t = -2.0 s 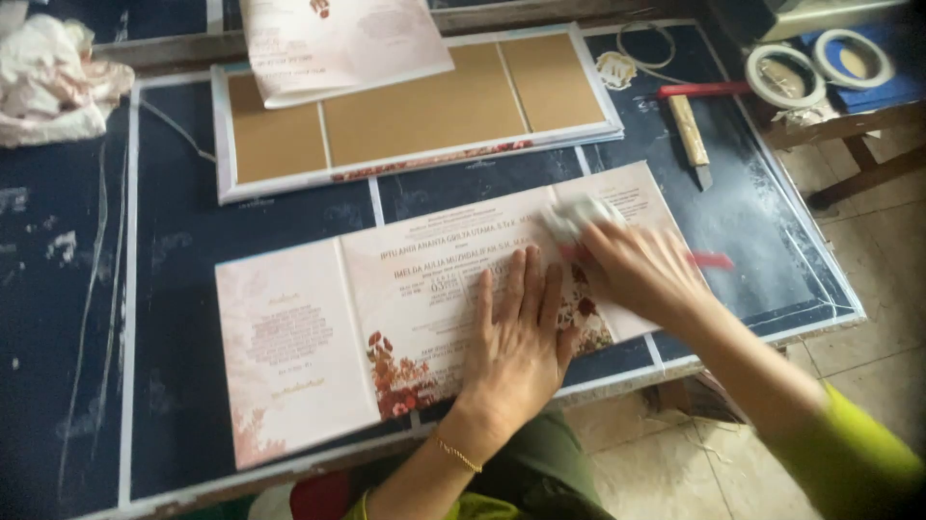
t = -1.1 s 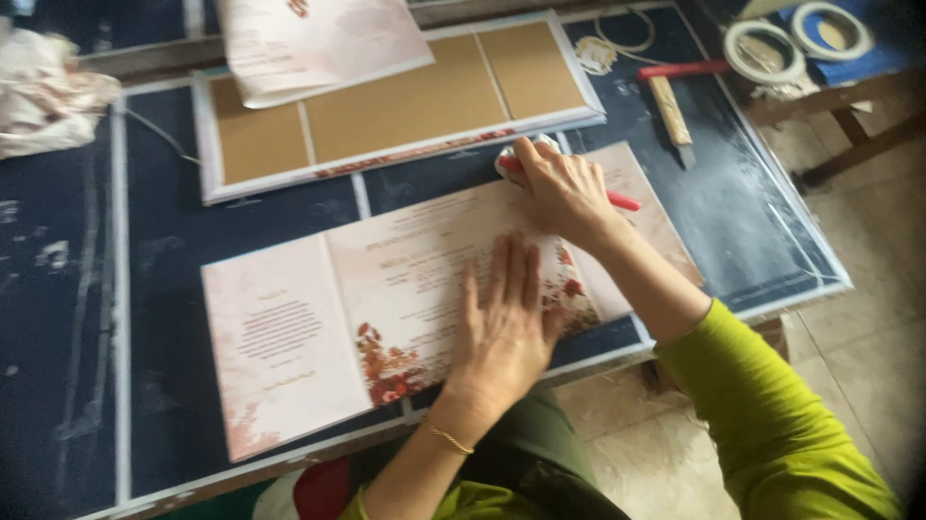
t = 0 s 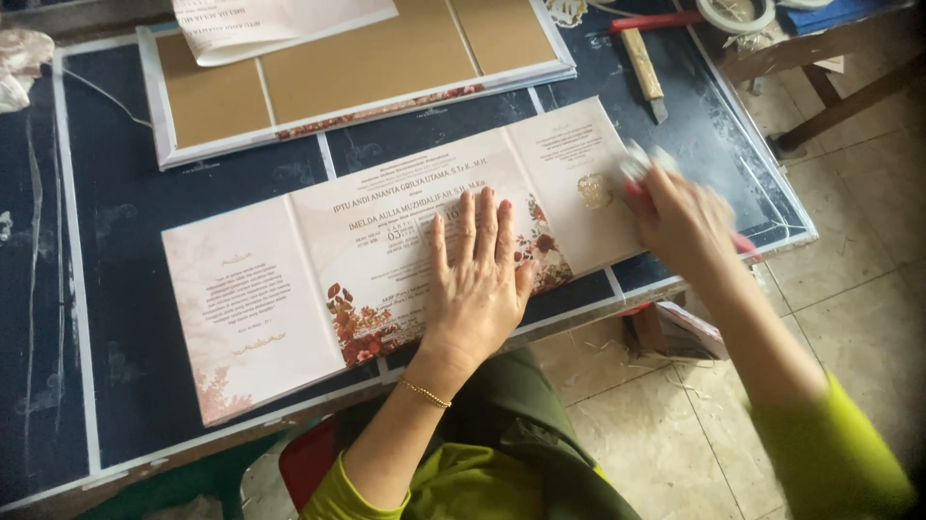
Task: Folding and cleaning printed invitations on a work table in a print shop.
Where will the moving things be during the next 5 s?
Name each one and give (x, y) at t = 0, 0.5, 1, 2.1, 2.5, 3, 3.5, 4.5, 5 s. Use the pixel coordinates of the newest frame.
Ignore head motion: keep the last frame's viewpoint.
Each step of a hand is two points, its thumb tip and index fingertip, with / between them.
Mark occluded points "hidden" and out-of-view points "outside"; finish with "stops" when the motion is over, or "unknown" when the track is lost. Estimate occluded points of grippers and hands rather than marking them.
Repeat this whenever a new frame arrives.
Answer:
small pale wiping cloth: (644, 163) (691, 214) (456, 204) (441, 184) (438, 186) (432, 185) (169, 255) (133, 279) (102, 298)
red creasing stick: (689, 215) (741, 267) (711, 275) (734, 227) (637, 106) (583, 286) (525, 292) (245, 435) (233, 233)
finished floral trifold invitation: (412, 254) (428, 258) (439, 258) (432, 256) (435, 254) (427, 253) (428, 249) (408, 272) (410, 259)
left hand: (533, 264)/(507, 199) (535, 266)/(514, 207) (429, 215)/(431, 172) (496, 236)/(466, 180) (492, 240)/(459, 175) (492, 236)/(459, 180) (245, 277)/(194, 237) (128, 287)/(104, 253) (105, 318)/(103, 275)
right hand: (629, 186)/(655, 193) (684, 232)/(707, 240) (668, 284)/(658, 257) (680, 222)/(665, 220) (594, 107)/(601, 123) (567, 314)/(537, 269) (510, 321)/(485, 295) (232, 459)/(199, 454) (193, 249)/(191, 245)

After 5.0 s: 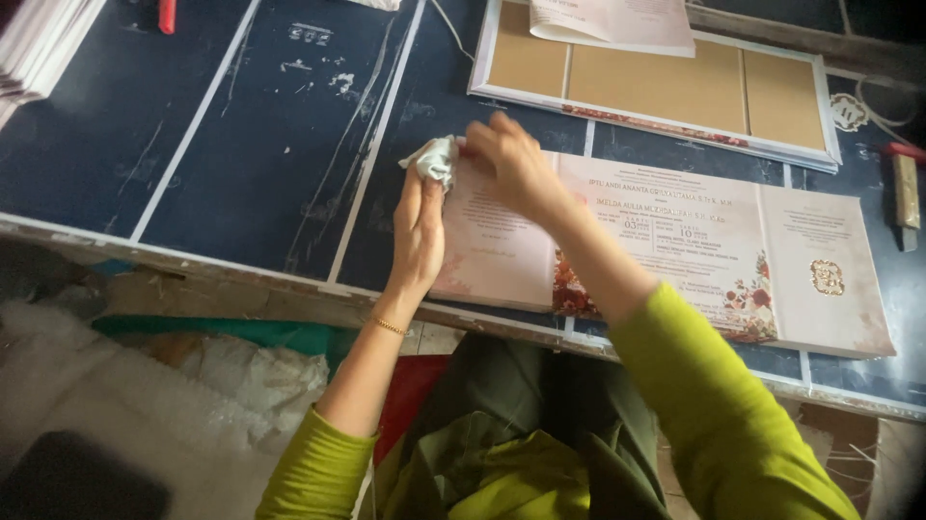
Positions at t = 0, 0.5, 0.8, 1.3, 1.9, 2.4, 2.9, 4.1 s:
small pale wiping cloth: (433, 160) (454, 158) (464, 160) (477, 151) (712, 159) (832, 214) (790, 205) (510, 141)
red creasing stick: (503, 163) (533, 174) (778, 177) (673, 316) (894, 341) (892, 363) (905, 368) (890, 336)
finished floral trifold invitation: (660, 248) (663, 247) (664, 247) (658, 250) (639, 250) (625, 255) (639, 252) (653, 248)
left hand: (436, 174)/(434, 145) (455, 183)/(463, 147) (468, 201)/(478, 154) (503, 214)/(499, 162) (739, 225)/(744, 176) (815, 279)/(839, 245) (774, 263)/(806, 221) (541, 176)/(533, 160)
right hand: (468, 161)/(470, 157) (476, 162)/(481, 149) (747, 183)/(736, 172) (640, 290)/(603, 257) (883, 289)/(881, 284) (877, 312)/(883, 317) (897, 312)/(901, 294) (882, 303)/(878, 293)

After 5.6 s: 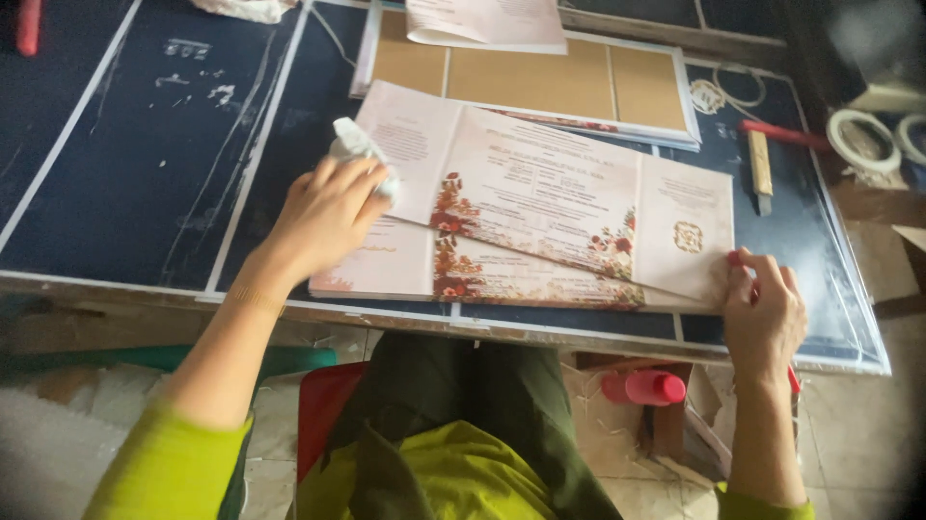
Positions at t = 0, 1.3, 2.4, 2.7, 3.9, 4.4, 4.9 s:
small pale wiping cloth: (362, 153) (567, 152) (447, 179) (444, 178) (229, 142) stops
red creasing stick: (765, 321) (769, 317) (761, 233) (760, 280) (609, 275) (806, 319) (806, 323)
finished floral trifold invitation: (538, 195) (525, 247) (524, 242) (521, 240) (530, 242) stops
left hand: (385, 201)/(390, 170) (615, 212)/(615, 166) (499, 232)/(482, 184) (489, 239)/(483, 182) (486, 116)/(491, 122) (503, 98)/(492, 122) (502, 101)/(495, 120)
right hand: (743, 268)/(735, 259) (745, 266)/(739, 254) (696, 221)/(696, 225) (708, 278)/(709, 278) (565, 283)/(537, 248) (788, 269)/(789, 260) (784, 267)/(790, 256)

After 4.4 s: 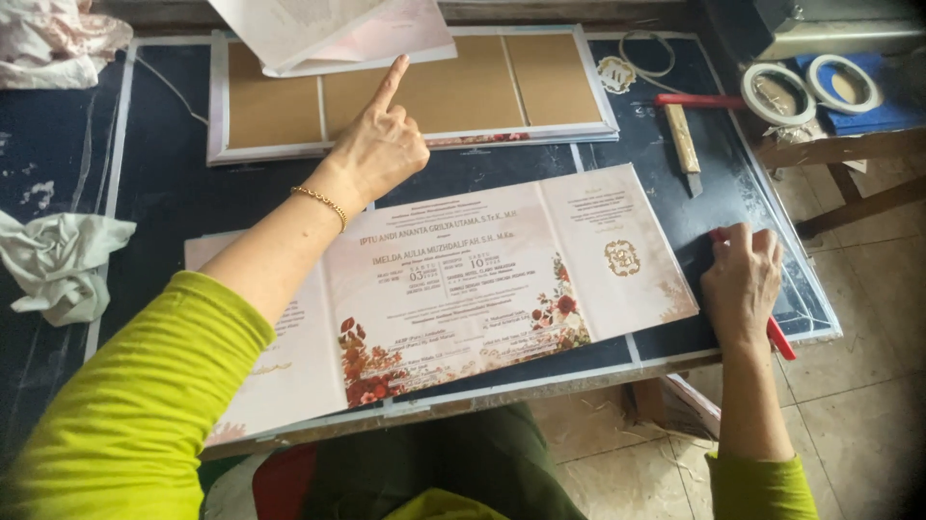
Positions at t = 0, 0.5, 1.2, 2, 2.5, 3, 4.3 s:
red creasing stick: (754, 296) (754, 301) (752, 300) (749, 297) (751, 298) (749, 293) (712, 277)
brown-backed trifold cover board: (417, 92) (417, 92) (417, 92) (417, 92) (414, 69) (410, 29) (471, 266)
right hand: (727, 247)/(727, 236) (723, 245)/(727, 232) (721, 250)/(718, 233) (723, 245)/(721, 235) (722, 246)/(720, 233) (718, 242)/(733, 216) (680, 254)/(692, 268)

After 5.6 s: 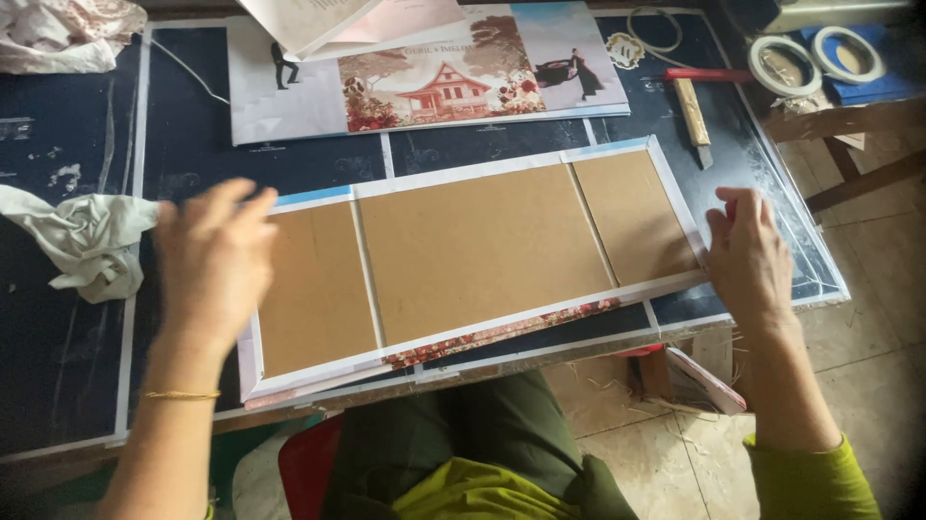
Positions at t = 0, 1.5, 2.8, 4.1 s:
red creasing stick: (738, 238) (467, 296) (720, 282) (709, 185)
brown-backed trifold cover board: (477, 257) (473, 248) (481, 241) (503, 270)
curled printed invitation sheet: (350, 22) (350, 22) (350, 22) (453, 102)
left hand: (258, 239)/(272, 199) (353, 293)/(354, 231) (551, 268)/(532, 205) (399, 55)/(409, 36)
right hand: (718, 213)/(724, 202) (407, 352)/(381, 346) (629, 291)/(621, 293) (661, 183)/(670, 177)

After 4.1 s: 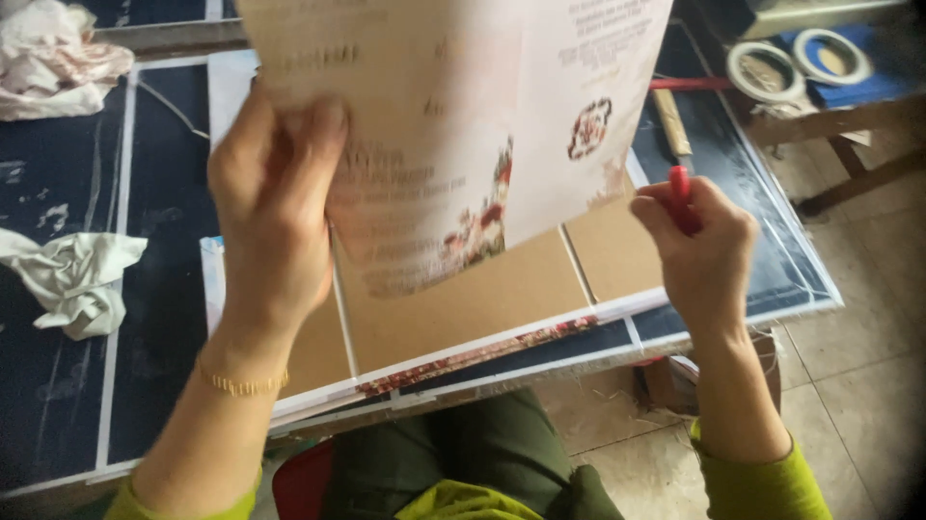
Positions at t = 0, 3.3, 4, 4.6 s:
red creasing stick: (684, 205) hidden (736, 306) (730, 294)
curled printed invitation sheet: (420, 137) (439, 277) (467, 288) (484, 275)
left hand: (335, 112)/(350, 90) (222, 400)/(216, 363) (224, 411)/(208, 362) (297, 371)/(338, 325)

